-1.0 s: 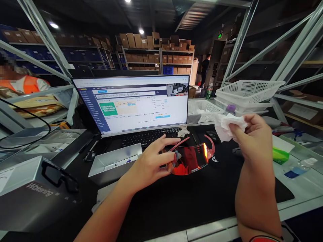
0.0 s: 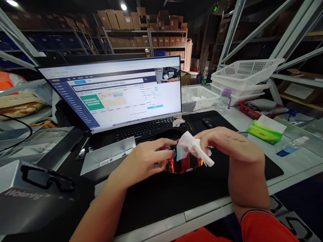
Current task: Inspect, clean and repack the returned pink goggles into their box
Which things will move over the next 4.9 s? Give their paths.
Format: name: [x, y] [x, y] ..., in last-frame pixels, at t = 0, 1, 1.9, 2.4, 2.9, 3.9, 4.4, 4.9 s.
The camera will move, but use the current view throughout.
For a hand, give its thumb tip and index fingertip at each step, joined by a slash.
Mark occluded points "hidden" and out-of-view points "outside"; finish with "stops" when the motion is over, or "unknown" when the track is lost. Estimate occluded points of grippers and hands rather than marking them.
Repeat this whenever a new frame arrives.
pink goggles with red mirrored lens: [182, 161] [175, 164] [168, 163] [168, 166] [168, 152] [154, 123] [160, 142] [159, 181]
white cleaning tissue: [193, 148] [193, 153] [205, 125] [195, 161] [191, 138] [277, 122] hidden hidden
small clear spray bottle: [292, 147] [292, 147] [292, 147] [292, 147] [292, 147] [293, 145] [293, 144] [251, 166]
left hand: [165, 159]/[170, 163] [160, 161]/[166, 163] [152, 165]/[154, 167] [152, 162]/[158, 167] [150, 154]/[154, 159] [151, 142]/[143, 141] [157, 141]/[160, 141] [155, 170]/[160, 182]
right hand: [212, 140]/[208, 160] [196, 163]/[209, 145] [210, 127]/[220, 126] [196, 175]/[204, 149] [188, 143]/[205, 130] [273, 120]/[271, 117] [283, 142]/[301, 146] unknown

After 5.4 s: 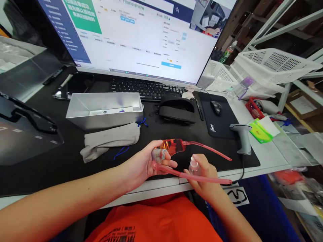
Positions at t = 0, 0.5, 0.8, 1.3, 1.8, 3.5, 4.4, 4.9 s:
pink goggles with red mirrored lens: [165, 153] [166, 155] [167, 156] [167, 157] [168, 157] [156, 144] [153, 158] [153, 150]
small clear spray bottle: [194, 167] [190, 167] [188, 172] [191, 177] [190, 179] [275, 149] stops
left hand: [162, 142]/[170, 157] [164, 145]/[171, 161] [165, 146]/[172, 163] [165, 147]/[172, 164] [165, 148]/[172, 165] [154, 136]/[161, 150] [160, 149]/[165, 166] [157, 148]/[163, 163]
right hand: [189, 170]/[191, 157] [186, 166]/[184, 153] [183, 171]/[181, 158] [185, 170]/[186, 155] [184, 172]/[188, 158] unknown

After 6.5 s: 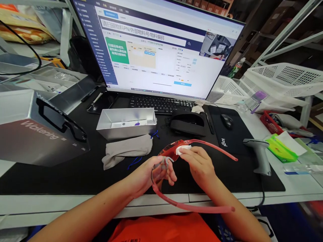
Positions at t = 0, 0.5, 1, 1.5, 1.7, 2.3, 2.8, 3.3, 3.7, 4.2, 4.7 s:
pink goggles with red mirrored lens: [166, 157] [162, 155] [163, 157] [159, 172] [158, 168] [161, 160] [163, 162] [163, 158] [163, 158] [161, 156] [165, 152]
white cleaning tissue: [183, 149] [204, 146] [179, 153] [165, 158] [164, 156] [170, 150] [170, 150] [171, 151] [172, 152] [174, 151] [204, 140]
left hand: [166, 156]/[171, 171] [159, 150]/[167, 165] [166, 156]/[172, 172] [167, 154]/[174, 178] [167, 154]/[176, 172] [166, 154]/[172, 172] [168, 156]/[173, 174] [168, 157]/[172, 174] [167, 157]/[172, 173] [163, 155]/[170, 168] [159, 151]/[168, 166]
right hand: [190, 154]/[182, 154] [208, 151]/[204, 149] [185, 161]/[175, 159] [169, 168]/[161, 173] [168, 170]/[160, 171] [173, 158]/[164, 158] [176, 157]/[167, 154] [175, 162]/[166, 159] [178, 159]/[169, 156] [176, 162]/[170, 157] [206, 136]/[206, 134]

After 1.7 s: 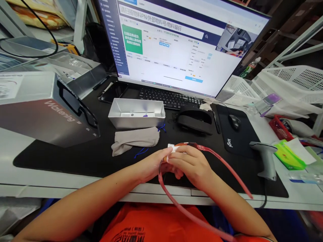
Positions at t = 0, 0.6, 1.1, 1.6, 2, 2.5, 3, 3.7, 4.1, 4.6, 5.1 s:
pink goggles with red mirrored lens: [166, 159] [169, 151] [170, 154] [171, 150] [171, 149] [170, 148] [174, 145] [171, 144] [171, 146] [176, 148] [181, 142]
white cleaning tissue: [172, 149] [178, 143] [178, 143] [180, 144] [180, 145] [182, 145] [212, 137] [197, 146] [192, 143] [195, 145] [232, 134]
left hand: [175, 147]/[182, 165] [175, 146]/[178, 165] [175, 149]/[179, 166] [176, 149]/[179, 166] [176, 149]/[179, 166] [173, 146]/[177, 160] [168, 143]/[176, 158] [167, 140]/[175, 155] [173, 146]/[176, 162] [179, 153]/[180, 162] [170, 152]/[168, 150]
right hand: [175, 162]/[168, 162] [181, 151]/[173, 150] [184, 150]/[175, 147] [182, 155]/[174, 151] [186, 153]/[178, 149] [183, 155]/[178, 150] [215, 133]/[215, 131] [201, 148]/[198, 134] [192, 146]/[195, 136] [196, 145]/[200, 143] [234, 132]/[233, 127]

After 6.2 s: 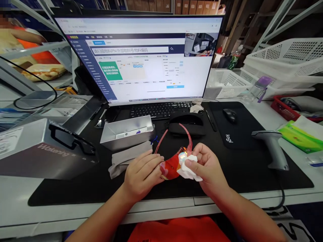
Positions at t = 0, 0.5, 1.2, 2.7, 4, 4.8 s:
pink goggles with red mirrored lens: [172, 165] [176, 169] [172, 165] [166, 165] [160, 158] [161, 160]
white cleaning tissue: [189, 168] [200, 171] [202, 140] [184, 156] [190, 127] [188, 138]
left hand: [166, 174]/[163, 169] [165, 171]/[165, 173] [161, 172]/[159, 169] [153, 162]/[154, 164] [154, 167]/[149, 161] [153, 168]/[148, 164]
right hand: [185, 162]/[194, 159] [194, 165]/[203, 160] [204, 134]/[203, 132] [182, 156]/[181, 161] [184, 130]/[196, 124] [186, 136]/[189, 132]

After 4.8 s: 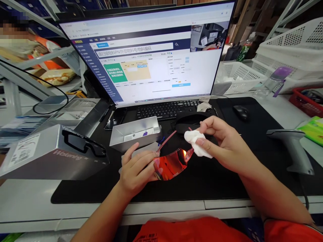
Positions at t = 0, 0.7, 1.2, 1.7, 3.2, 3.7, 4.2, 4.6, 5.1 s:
pink goggles with red mirrored lens: [170, 165] [175, 160] [169, 136] [175, 137] [181, 139] [183, 139] [181, 132] [183, 136] [185, 141]
white cleaning tissue: [198, 143] [201, 157] [189, 156] [189, 174] [200, 166] [204, 156] [186, 163] [194, 165] [206, 158]
left hand: [162, 174]/[157, 168] [162, 157]/[165, 149] [185, 169]/[189, 155] [176, 177]/[180, 175] [177, 177]/[178, 179] [175, 170]/[179, 173] [171, 161]/[174, 161] [172, 167]/[173, 174] [173, 171]/[172, 177]
right hand: [196, 141]/[199, 136] [193, 159]/[197, 146] [185, 152]/[202, 153] [180, 172]/[200, 161] [190, 166]/[214, 153] [193, 148]/[216, 145] [178, 157]/[201, 163] [183, 163]/[208, 154] [196, 151]/[217, 145]

